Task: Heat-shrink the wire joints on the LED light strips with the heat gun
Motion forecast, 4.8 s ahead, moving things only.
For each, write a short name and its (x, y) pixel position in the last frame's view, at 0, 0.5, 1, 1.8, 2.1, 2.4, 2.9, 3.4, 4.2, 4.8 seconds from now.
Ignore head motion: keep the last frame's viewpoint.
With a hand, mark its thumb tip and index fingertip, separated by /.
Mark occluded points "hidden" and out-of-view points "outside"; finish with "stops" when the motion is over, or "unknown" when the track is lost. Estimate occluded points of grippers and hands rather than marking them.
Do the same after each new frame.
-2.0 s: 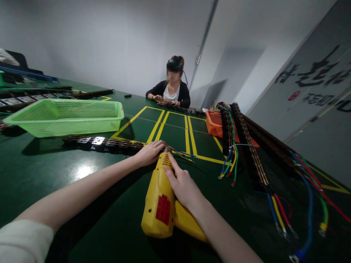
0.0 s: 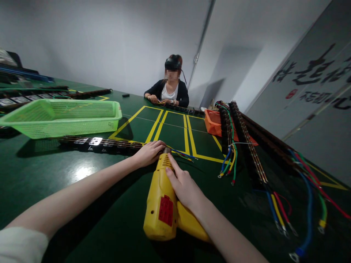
yellow heat gun: (162, 197) (190, 202) (188, 203) (162, 199) (176, 199) (190, 201) (174, 201) (166, 199) (199, 200) (198, 203)
left hand: (163, 153)/(166, 150) (163, 153)/(166, 150) (163, 153)/(167, 150) (163, 153)/(166, 150) (163, 152)/(166, 151) (163, 152)/(167, 151) (163, 152)/(166, 150) (162, 153)/(166, 149) (164, 154)/(171, 152) (170, 149)/(167, 149)
right hand: (167, 167)/(169, 153) (194, 169)/(194, 158) (193, 170)/(193, 159) (168, 167)/(171, 154) (181, 166)/(183, 156) (195, 168)/(195, 159) (178, 166)/(179, 155) (170, 166)/(172, 155) (205, 175)/(205, 161) (203, 174)/(202, 161)

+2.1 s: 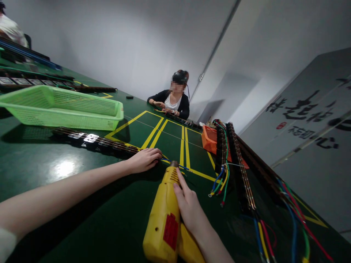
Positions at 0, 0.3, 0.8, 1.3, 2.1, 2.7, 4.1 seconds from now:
yellow heat gun: (165, 214) (179, 218) (162, 216) (154, 212) (188, 219) (187, 222) (176, 218)
left hand: (158, 161)/(162, 160) (158, 161)/(162, 160) (158, 161)/(162, 159) (157, 162)/(161, 159) (159, 163)/(166, 163) (165, 158)/(162, 158) (164, 159)/(162, 161)
right hand: (175, 180)/(178, 169) (189, 184)/(189, 173) (172, 179)/(174, 167) (164, 178)/(167, 166) (198, 192)/(199, 178) (196, 191)/(195, 177) (186, 185)/(188, 171)

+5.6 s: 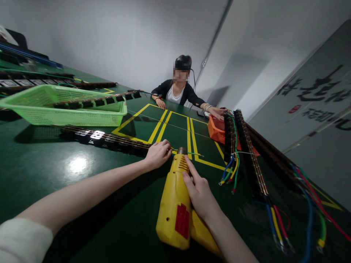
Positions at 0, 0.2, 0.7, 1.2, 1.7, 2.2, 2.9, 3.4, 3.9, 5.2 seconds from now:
yellow heat gun: (175, 202) (189, 204) (194, 206) (171, 201) (174, 200) (195, 200) (172, 202) (172, 201) (163, 193) (158, 197)
left hand: (172, 150)/(170, 151) (171, 150)/(170, 151) (172, 150)/(170, 151) (172, 150)/(170, 152) (171, 151)/(171, 152) (172, 151)/(171, 152) (169, 150)/(173, 145) (166, 145)/(165, 146) (166, 146)/(166, 146) (164, 149)/(167, 145)
right hand: (184, 171)/(186, 157) (198, 173)/(200, 160) (202, 174)/(203, 161) (180, 169)/(181, 156) (183, 170)/(185, 157) (205, 172)/(205, 161) (179, 170)/(180, 157) (179, 170)/(180, 155) (172, 166)/(174, 151) (166, 167)/(169, 150)

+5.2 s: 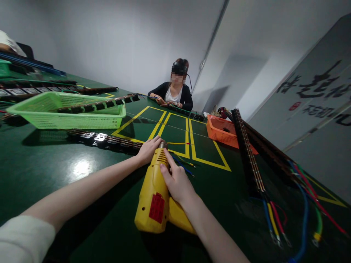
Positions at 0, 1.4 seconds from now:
yellow heat gun: (154, 192) (160, 213)
right hand: (161, 164)/(165, 148) (165, 179)/(164, 163)

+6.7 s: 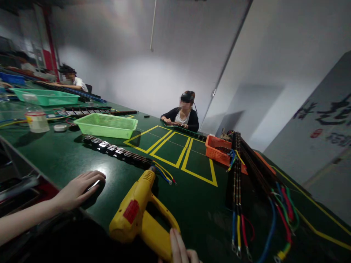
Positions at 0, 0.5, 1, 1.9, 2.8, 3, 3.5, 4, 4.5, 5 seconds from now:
yellow heat gun: hidden hidden hidden (148, 209) (140, 204) (141, 204) (161, 218) (158, 215) (138, 200) (151, 209)
black LED strip with colored wires: (118, 152) (116, 145) (113, 146) (112, 148) stops
left hand: (100, 185)/(106, 182) (150, 161)/(154, 162) (151, 163)/(154, 162) (152, 165)/(152, 163) (154, 166)/(158, 165) (154, 166)/(159, 165) (155, 166)/(159, 165) (153, 167)/(157, 167) stops

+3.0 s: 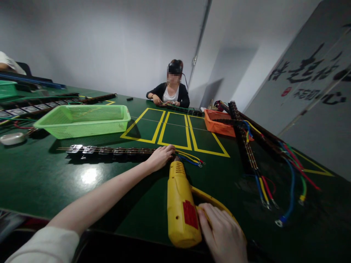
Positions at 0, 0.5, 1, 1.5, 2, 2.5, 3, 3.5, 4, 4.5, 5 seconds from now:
yellow heat gun: (182, 203) (207, 209) (205, 208) (179, 201) (193, 204) (199, 206) (180, 196) (204, 204) (195, 201) (180, 198) (206, 207)
right hand: (201, 210)/(197, 211) (229, 222)/(226, 218) (224, 216)/(226, 219) (180, 251)/(193, 199) (198, 246)/(205, 200) (202, 245)/(210, 200) (182, 233)/(191, 188) (211, 236)/(215, 198) (197, 241)/(208, 196) (181, 242)/(193, 193) (226, 250)/(222, 207)

